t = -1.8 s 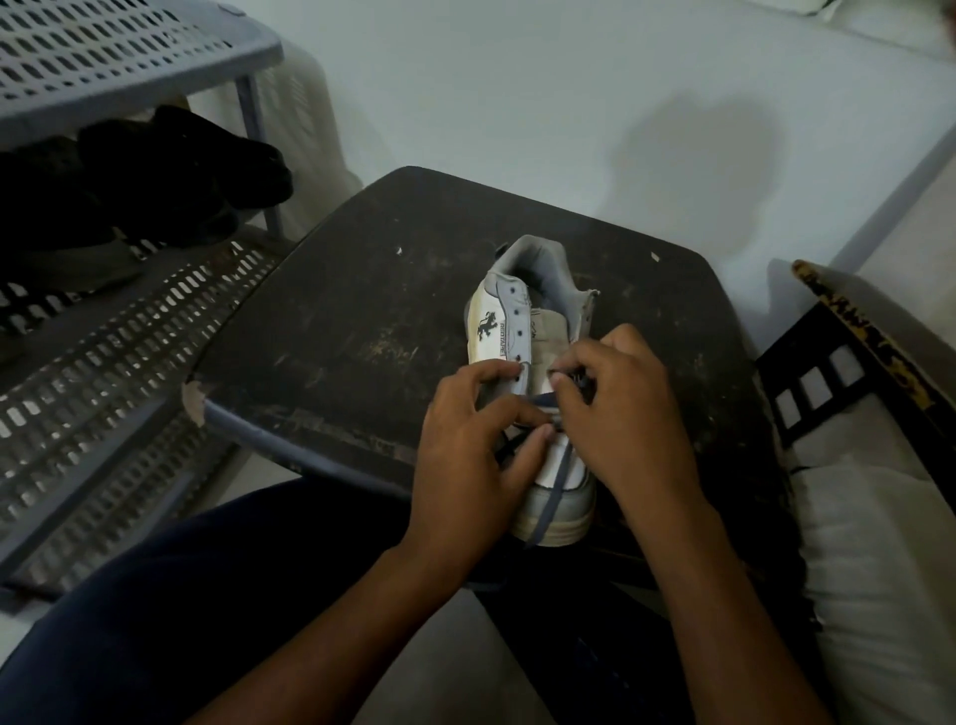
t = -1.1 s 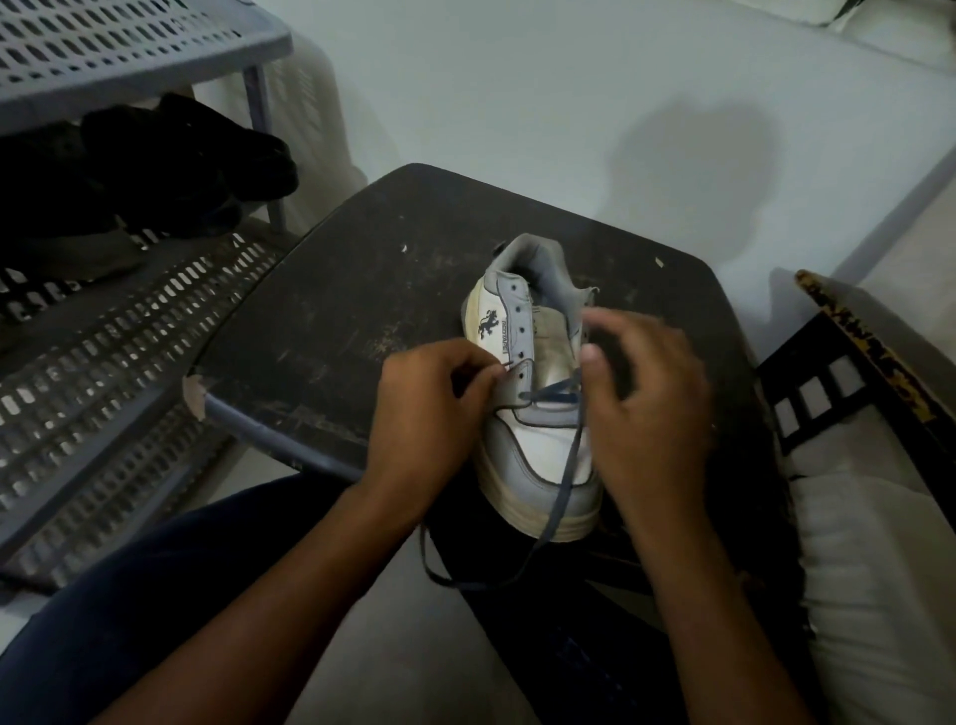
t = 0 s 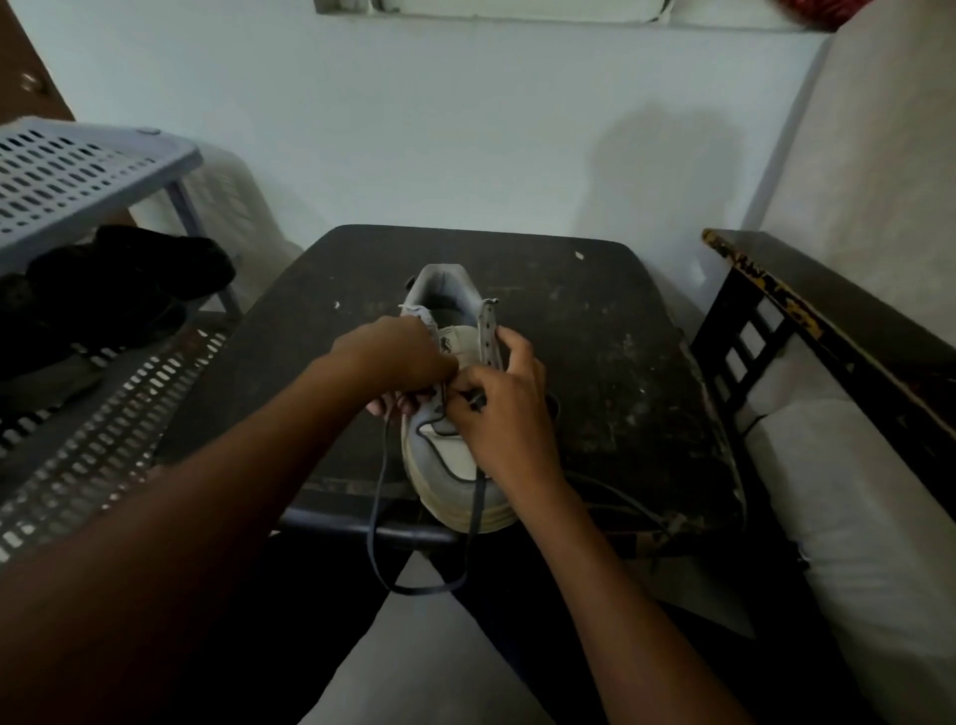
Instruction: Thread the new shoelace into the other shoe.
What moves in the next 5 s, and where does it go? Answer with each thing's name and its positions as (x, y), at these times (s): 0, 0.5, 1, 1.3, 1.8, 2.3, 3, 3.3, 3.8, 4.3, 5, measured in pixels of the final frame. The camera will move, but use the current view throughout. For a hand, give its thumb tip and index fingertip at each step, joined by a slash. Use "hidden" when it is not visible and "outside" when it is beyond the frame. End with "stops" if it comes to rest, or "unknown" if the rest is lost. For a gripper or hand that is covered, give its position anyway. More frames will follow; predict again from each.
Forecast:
white and grey sneaker: (453, 401) (464, 396) (460, 398) (453, 401) (461, 398) (461, 395) (462, 394) (454, 397) (455, 396) (469, 396) (509, 378)
grey-blue shoelace: (475, 508) (485, 413) (498, 384) (487, 450) (539, 355) (543, 398) (468, 400) (461, 401) (474, 397) (468, 401) (527, 370)
left hand: (453, 356)/(418, 390) (445, 352)/(418, 397) (452, 355)/(407, 394) (450, 354)/(411, 392) (448, 353)/(414, 390) (446, 352)/(409, 391) (461, 433)/(447, 394) (469, 438)/(434, 369) (465, 436)/(437, 362) (432, 444)/(428, 406) (504, 381)/(478, 413)
right hand: (445, 396)/(451, 402) (529, 326)/(522, 334) (618, 272)/(601, 267) (444, 389)/(452, 392) (751, 262)/(720, 286) (646, 279)/(637, 302) (473, 397)/(496, 375) (465, 373)/(463, 363) (466, 375)/(467, 385) (491, 348)/(479, 398) (555, 326)/(561, 379)

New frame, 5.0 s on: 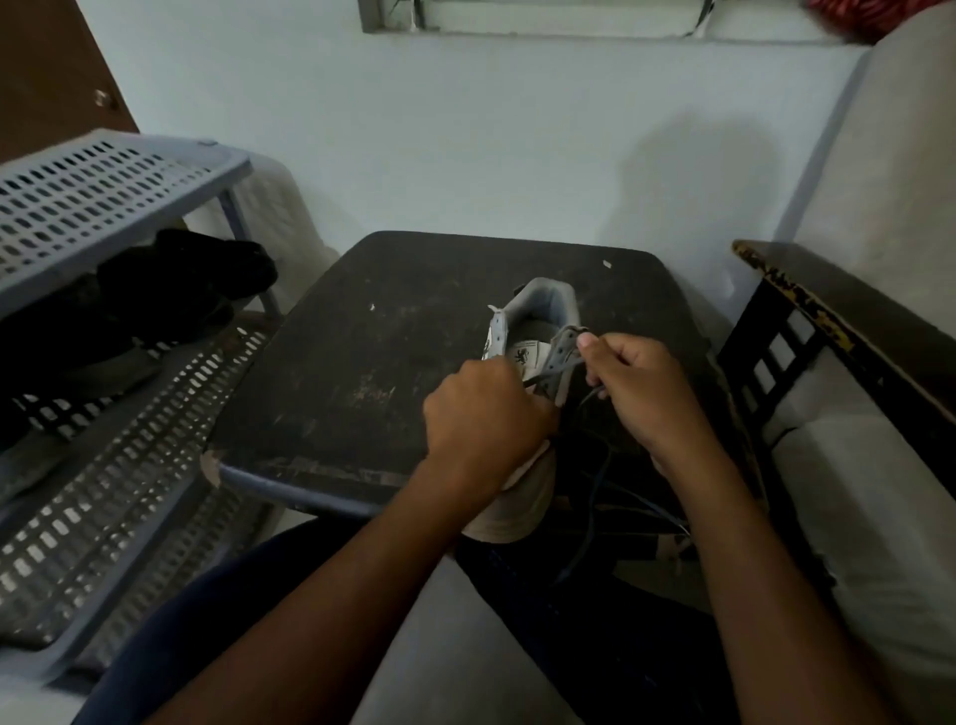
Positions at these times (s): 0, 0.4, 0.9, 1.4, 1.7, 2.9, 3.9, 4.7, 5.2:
white and grey sneaker: (538, 381) (489, 413) (489, 413) (516, 384) (512, 393) (482, 440) (488, 427) (487, 430) (492, 425)
grey-blue shoelace: (556, 374) (484, 394) (408, 343) (348, 351) (345, 385) (469, 420) (488, 410) (483, 414) (499, 402)
left hand: (533, 383)/(508, 413) (450, 303)/(461, 343) (424, 282)/(404, 348) (148, 140)/(146, 202) (103, 82)/(178, 124) (459, 389)/(450, 411) (471, 356)/(437, 405) (462, 356)/(442, 405) (456, 351)/(445, 392)
right hand: (584, 333)/(588, 383) (506, 340)/(501, 331) (414, 342)/(388, 348) (414, 411)/(430, 438) (399, 444)/(409, 457) (477, 400)/(469, 402) (518, 347)/(510, 358) (506, 365)/(512, 376) (607, 314)/(592, 311)

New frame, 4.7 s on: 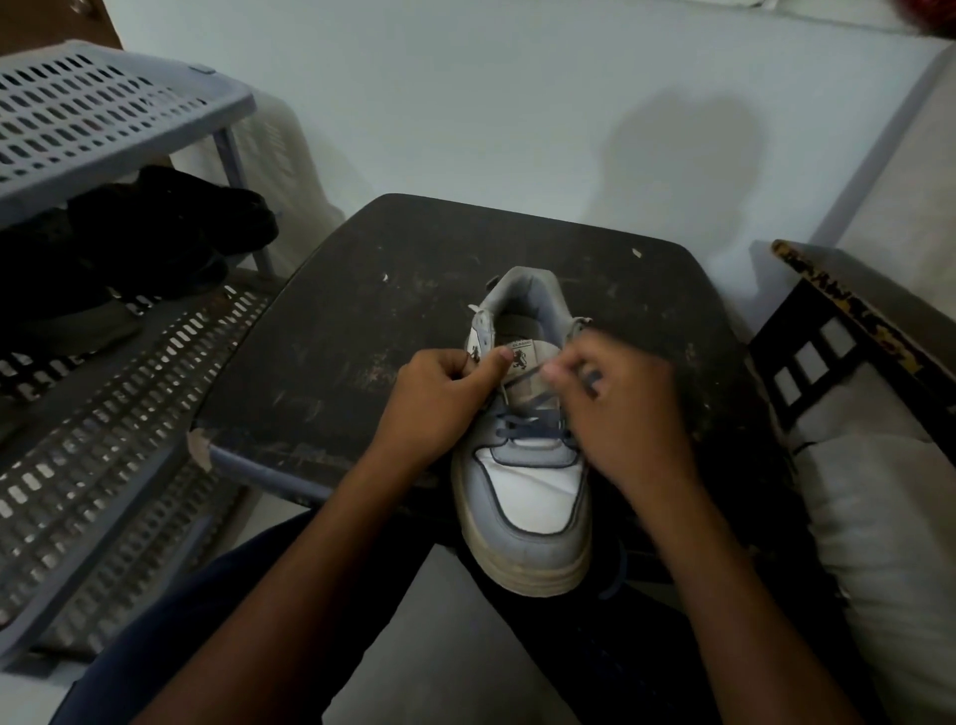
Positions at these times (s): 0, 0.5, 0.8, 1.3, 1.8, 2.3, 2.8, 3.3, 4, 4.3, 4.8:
white and grey sneaker: (523, 431) (534, 427) (542, 430) (541, 426) (544, 430) (539, 424) (538, 426) (541, 422) (530, 419) stops
grey-blue shoelace: (530, 416) (555, 404) (578, 411) (557, 404) (553, 410) (550, 407) (549, 404) (552, 397) (545, 403) stops
left hand: (503, 344)/(475, 398) (500, 339)/(482, 385) (545, 348)/(541, 334) (550, 346)/(554, 338) (495, 374)/(510, 346) (482, 420)/(501, 404) (498, 419)/(512, 388) (502, 424)/(504, 384) (538, 455)/(503, 348) (518, 451)/(497, 350) (518, 449)/(499, 352)
right hand: (555, 360)/(563, 373) (684, 311)/(670, 306) (761, 298)/(757, 267) (608, 345)/(602, 332) (674, 325)/(680, 296) (573, 404)/(584, 379) (575, 392)/(576, 359) (575, 368)/(584, 316) (565, 392)/(571, 389) (589, 362)/(587, 367) (572, 422)/(578, 392)

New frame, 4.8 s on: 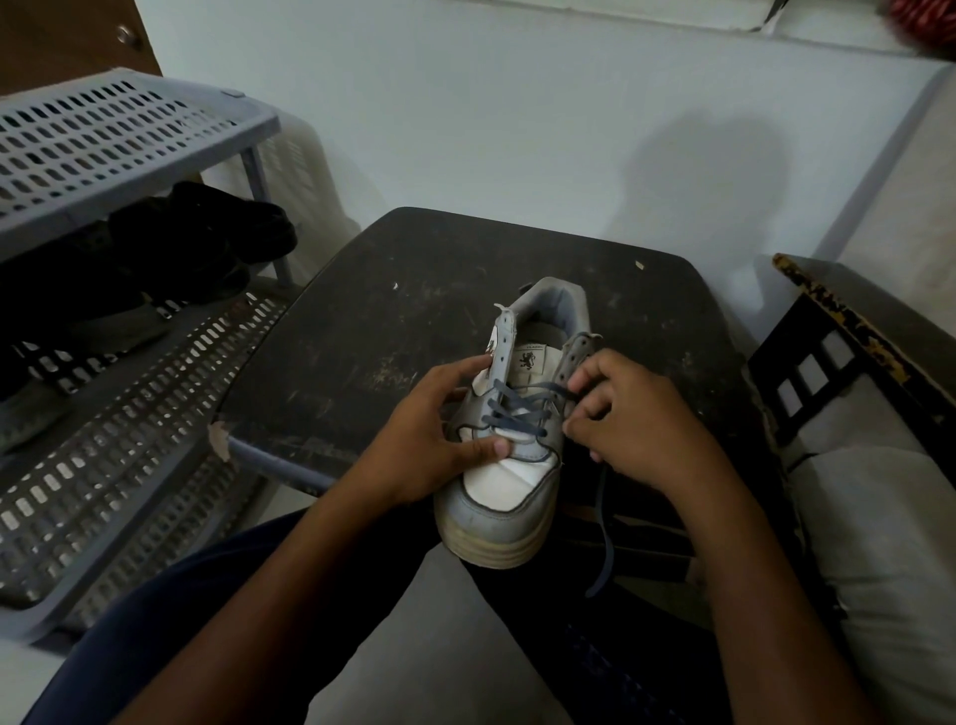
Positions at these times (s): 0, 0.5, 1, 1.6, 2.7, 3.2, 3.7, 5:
white and grey sneaker: (517, 422) (521, 419) (522, 420) (515, 425) (522, 425) (533, 420) (529, 422) (544, 431)
grey-blue shoelace: (532, 407) (535, 401) (531, 402) (603, 337) (597, 350) (559, 391) (555, 398) (532, 401)
left hand: (510, 446)/(496, 356) (511, 442)/(493, 357) (513, 445)/(494, 360) (529, 350)/(540, 361) (508, 401)/(509, 421) (516, 379)/(523, 371) (537, 385)/(541, 375) (374, 278)/(372, 296)
right hand: (563, 423)/(569, 394) (553, 416)/(577, 304) (554, 395)/(564, 410) (670, 306)/(652, 300) (787, 325)/(746, 270) (618, 370)/(611, 367) (569, 388)/(571, 359) (587, 381)/(574, 380)

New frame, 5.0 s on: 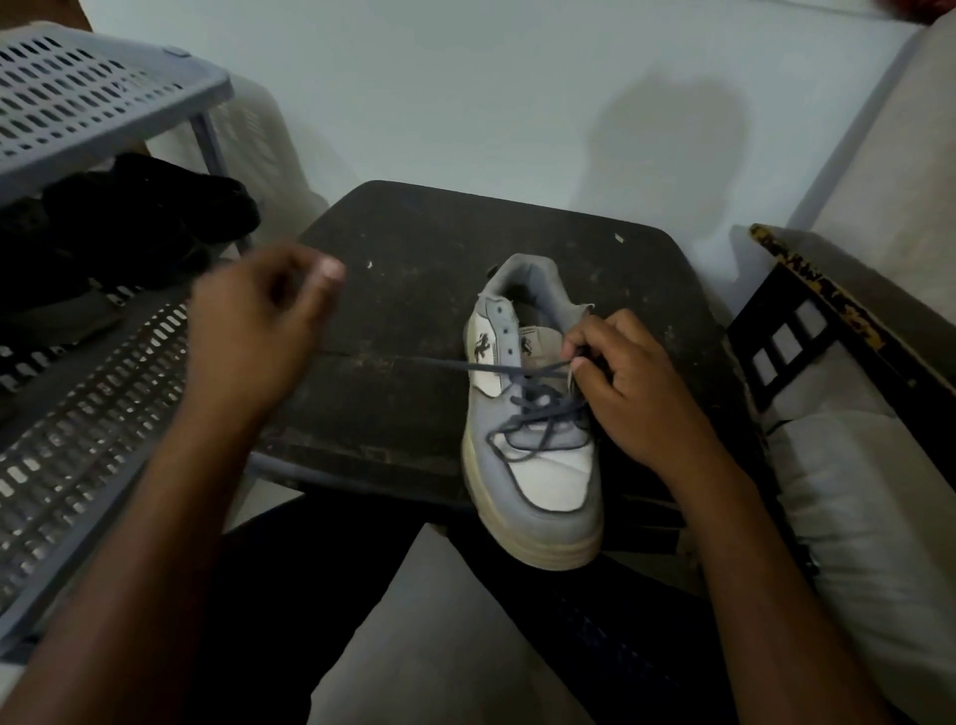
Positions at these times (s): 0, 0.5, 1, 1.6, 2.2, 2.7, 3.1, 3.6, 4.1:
white and grey sneaker: (535, 411) (538, 407) (525, 407) (516, 410) (513, 412) (522, 411) stops
grey-blue shoelace: (523, 381) (514, 356) (501, 363) (511, 383) (511, 383) (522, 392) (532, 381) (548, 359) (545, 363)
left hand: (349, 255)/(348, 275) (201, 257)/(181, 292) (179, 280)/(217, 305) (438, 344)/(463, 335) (494, 342)/(498, 289) (525, 317)/(520, 294) (516, 319)/(512, 296) (511, 316)/(508, 295) (507, 316)/(506, 294)
right hand: (576, 358)/(563, 358) (593, 350)/(575, 356) (595, 351)/(564, 355) (530, 355)/(528, 346) (509, 357)/(505, 341) (541, 339)/(541, 341) (567, 309)/(563, 301) (707, 269)/(697, 281) (650, 285)/(645, 304)

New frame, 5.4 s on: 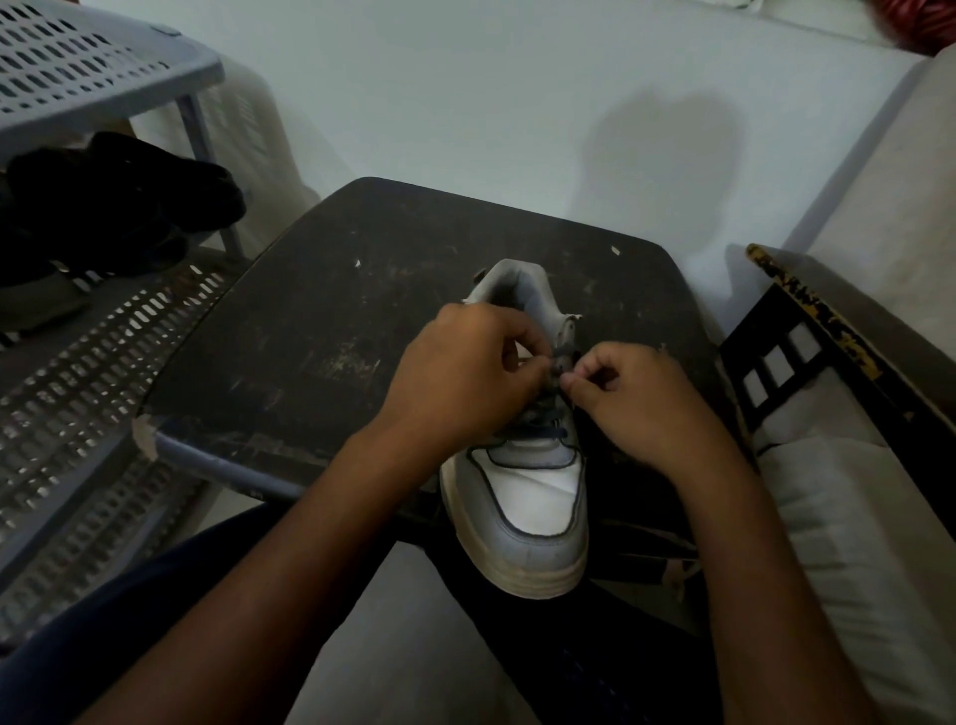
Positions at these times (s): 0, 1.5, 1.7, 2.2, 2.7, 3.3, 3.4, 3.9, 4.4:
white and grey sneaker: (515, 431) (519, 425) (516, 428) (526, 435) (523, 433) (517, 431) (513, 431) (512, 424) (498, 417)
grey-blue shoelace: (550, 392) (538, 417) (534, 417) (559, 403) (560, 404) (527, 416) (528, 404) (526, 400) (508, 385)
left hand: (548, 357)/(552, 355) (500, 389)/(471, 411) (539, 350)/(534, 352) (543, 372)/(544, 358) (540, 358)/(551, 342) (536, 358)/(535, 360) (529, 353)/(528, 357) (504, 308)/(513, 308) (466, 263)/(479, 274)
right hand: (554, 377)/(567, 390) (629, 383)/(614, 396) (582, 375)/(570, 397) (582, 341)/(566, 341) (581, 366)/(577, 368) (535, 366)/(556, 310) (535, 375)/(560, 317) (564, 362)/(555, 320) (562, 378)/(553, 343)

